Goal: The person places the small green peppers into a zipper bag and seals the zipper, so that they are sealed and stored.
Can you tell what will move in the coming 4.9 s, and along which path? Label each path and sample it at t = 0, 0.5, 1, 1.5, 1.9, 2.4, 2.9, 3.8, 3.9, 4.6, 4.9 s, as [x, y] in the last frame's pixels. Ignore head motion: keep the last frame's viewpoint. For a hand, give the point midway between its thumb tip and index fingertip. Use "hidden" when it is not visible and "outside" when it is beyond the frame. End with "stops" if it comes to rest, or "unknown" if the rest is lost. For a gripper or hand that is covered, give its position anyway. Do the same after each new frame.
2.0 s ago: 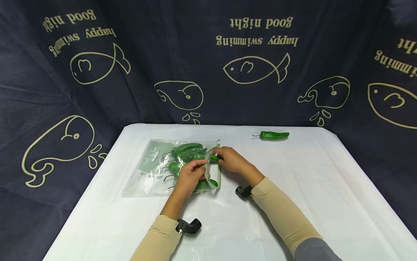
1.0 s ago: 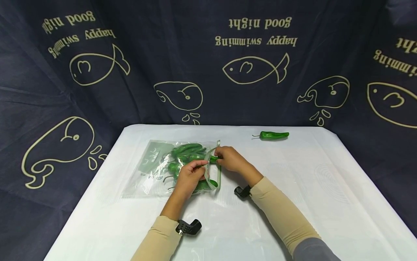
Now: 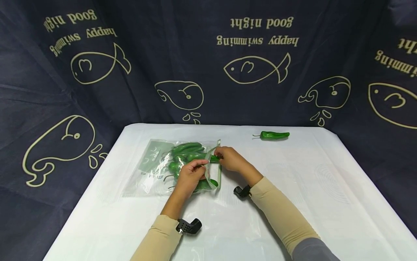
right hand: [218, 159] [218, 161] [217, 161] [216, 161] [216, 162] [222, 156] [247, 143] [277, 137] stops

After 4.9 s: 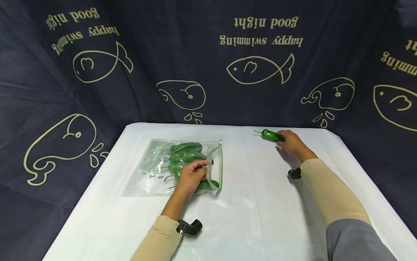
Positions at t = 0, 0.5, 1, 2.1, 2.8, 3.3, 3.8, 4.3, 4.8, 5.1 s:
small green pepper: [274, 136] [274, 137] [272, 140] [267, 137] [260, 141] [255, 147] [251, 151] [247, 156] [239, 162] [235, 163]
right hand: [279, 138] [278, 138] [278, 140] [272, 139] [263, 144] [260, 149] [256, 154] [251, 160] [243, 165] [238, 168]

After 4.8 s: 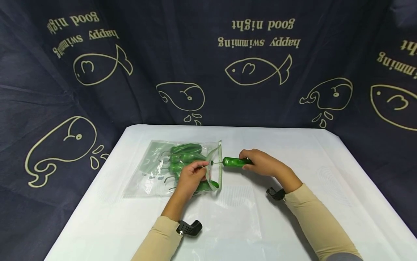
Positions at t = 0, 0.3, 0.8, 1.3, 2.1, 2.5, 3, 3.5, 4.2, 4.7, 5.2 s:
small green pepper: [238, 162] [234, 164] [226, 164] [223, 164] [218, 163] [216, 164] [215, 164] [215, 165] [213, 164] [211, 165] [209, 165]
right hand: [242, 166] [237, 168] [229, 167] [225, 167] [222, 166] stops

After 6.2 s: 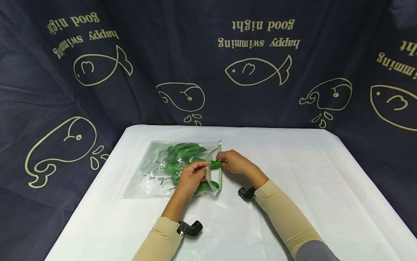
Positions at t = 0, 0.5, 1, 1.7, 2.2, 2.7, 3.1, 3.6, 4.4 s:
left hand: [208, 168] [209, 168] [208, 168] [208, 168] [208, 168] [209, 167] [209, 168] [211, 170] [220, 179]
right hand: [219, 164] [218, 164] [218, 165] [217, 165] [217, 165] [220, 159] [222, 149] [223, 143] [221, 146]

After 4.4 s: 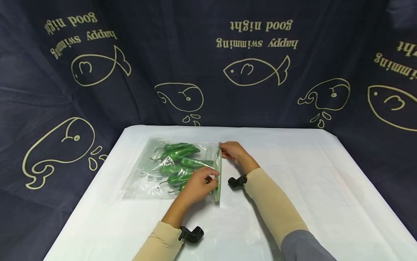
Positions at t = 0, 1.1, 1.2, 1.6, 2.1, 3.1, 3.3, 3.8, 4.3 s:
left hand: [219, 179] [221, 214] [222, 214] [222, 191] [222, 154] [221, 141] [221, 143] [220, 146] [220, 146]

